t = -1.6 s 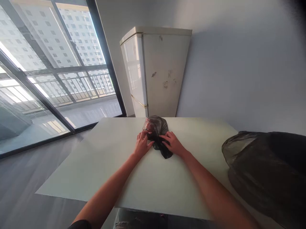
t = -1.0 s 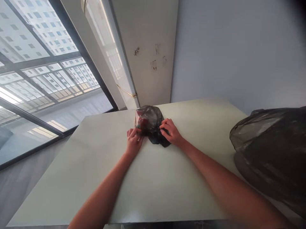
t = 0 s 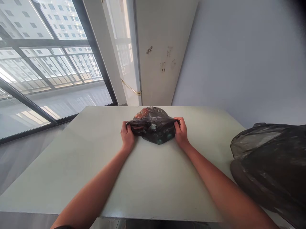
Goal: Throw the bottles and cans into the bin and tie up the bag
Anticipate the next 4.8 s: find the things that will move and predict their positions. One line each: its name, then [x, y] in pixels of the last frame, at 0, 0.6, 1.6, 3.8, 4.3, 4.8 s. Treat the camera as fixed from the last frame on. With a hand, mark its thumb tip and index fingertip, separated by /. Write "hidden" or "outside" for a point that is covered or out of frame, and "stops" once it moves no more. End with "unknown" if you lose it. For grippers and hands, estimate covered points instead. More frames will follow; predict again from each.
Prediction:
small black plastic bag: [153, 126] [154, 123] [151, 128] [149, 135] [152, 134] [139, 140]
left hand: [128, 124]/[130, 128] [131, 128]/[129, 122] [141, 133]/[148, 131] unknown
right hand: [176, 122]/[174, 122] [158, 141]/[150, 137] [177, 137]/[170, 118] [168, 131]/[165, 129] [175, 134]/[172, 125] [173, 127]/[174, 123]

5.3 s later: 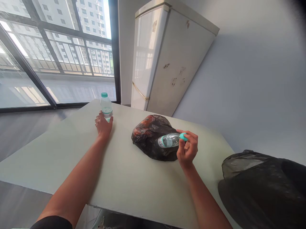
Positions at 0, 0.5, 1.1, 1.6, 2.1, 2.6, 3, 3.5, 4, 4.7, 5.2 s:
small black plastic bag: [154, 137] [154, 137] [154, 137] [154, 137] [158, 137] [158, 137] [164, 138] [166, 139] [157, 143] [160, 141] [157, 141]
clear plastic bottle with teal cap: [171, 140] [174, 141] [183, 141] [158, 137] [81, 126] stops
orange soda can: hidden hidden hidden hidden hidden hidden hidden [158, 140] [176, 128] [134, 122] [128, 119]
left hand: [112, 117]/[101, 111] [112, 118]/[101, 111] [112, 113]/[110, 110] [149, 153]/[147, 137] [95, 137]/[83, 135] [110, 139]/[102, 131] [149, 135]/[148, 128] [147, 132]/[149, 132] [143, 133]/[145, 134] [150, 140]/[154, 134] unknown
right hand: [182, 140]/[183, 136] [175, 138]/[182, 128] [172, 142]/[181, 135] [168, 152]/[165, 139] [162, 145]/[158, 143] [162, 143]/[157, 140] [159, 146]/[157, 133] [159, 144]/[160, 137] [180, 137]/[177, 129] [127, 129]/[133, 121] [125, 126]/[130, 119]

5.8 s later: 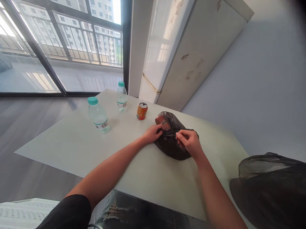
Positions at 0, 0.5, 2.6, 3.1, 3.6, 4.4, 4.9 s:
small black plastic bag: [174, 136] [181, 135] [177, 147] [186, 149] [184, 145] stops
orange soda can: hidden hidden [189, 135] [131, 130] stops
left hand: [162, 131]/[164, 131] [167, 136]/[168, 135] [166, 137]/[167, 134] [167, 140]/[169, 136] [166, 142]/[165, 143] [165, 145]/[164, 144] [163, 144]/[163, 143]
right hand: [174, 134]/[177, 141] [171, 138]/[171, 131] [189, 140]/[201, 132] [127, 133]/[128, 121] [167, 142]/[162, 140] [164, 149]/[164, 145] [163, 149]/[163, 148]

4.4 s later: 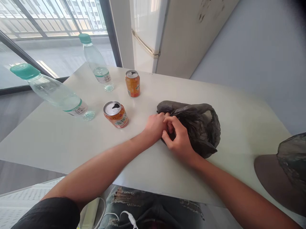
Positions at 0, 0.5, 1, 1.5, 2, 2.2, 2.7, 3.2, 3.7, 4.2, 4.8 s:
left hand: [168, 125]/[167, 123] [165, 124]/[165, 122] [165, 124]/[164, 122] [164, 124]/[164, 122] [163, 122]/[163, 121] [163, 120]/[163, 122] [164, 120]/[163, 122] stops
right hand: [165, 132]/[164, 127] [164, 132]/[163, 131] [165, 132]/[163, 126] [164, 132]/[163, 130] [164, 132]/[163, 133] [167, 130]/[165, 120] [168, 131]/[158, 129] [168, 131]/[160, 124] [167, 131]/[163, 125] [167, 132]/[162, 133] [166, 133]/[161, 126]

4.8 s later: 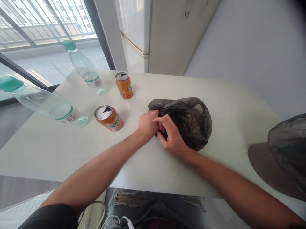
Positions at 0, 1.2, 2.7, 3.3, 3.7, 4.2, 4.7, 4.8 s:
left hand: [158, 121]/[158, 122] [158, 121]/[157, 122] [155, 114]/[159, 112] [157, 114]/[160, 113] [155, 114]/[159, 112] [156, 114]/[159, 112] [160, 115]/[160, 112] [160, 115]/[160, 112]
right hand: [160, 132]/[154, 125] [162, 131]/[154, 124] [166, 126]/[153, 121] [166, 127]/[152, 119] [165, 130]/[152, 128] [165, 128]/[151, 123] [165, 128]/[155, 123] [165, 128]/[155, 125]

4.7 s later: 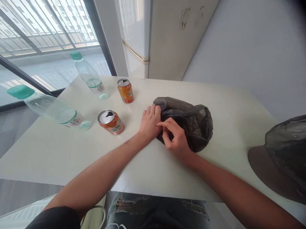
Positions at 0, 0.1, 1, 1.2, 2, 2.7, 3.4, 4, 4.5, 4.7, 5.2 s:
left hand: [160, 119]/[160, 116] [160, 119]/[160, 116] [159, 121]/[160, 116] [159, 120]/[160, 116] [159, 119]/[159, 116] [154, 117]/[158, 115] [152, 117]/[157, 115] [152, 115]/[154, 112] [151, 112]/[154, 112] stops
right hand: [165, 132]/[156, 127] [165, 132]/[156, 129] [163, 134]/[155, 128] [162, 134]/[155, 134] [162, 134]/[153, 134] [161, 133]/[150, 122] [163, 133]/[150, 123] [165, 131]/[153, 122] [163, 134]/[153, 136] [162, 136]/[154, 139] [164, 134]/[155, 135]

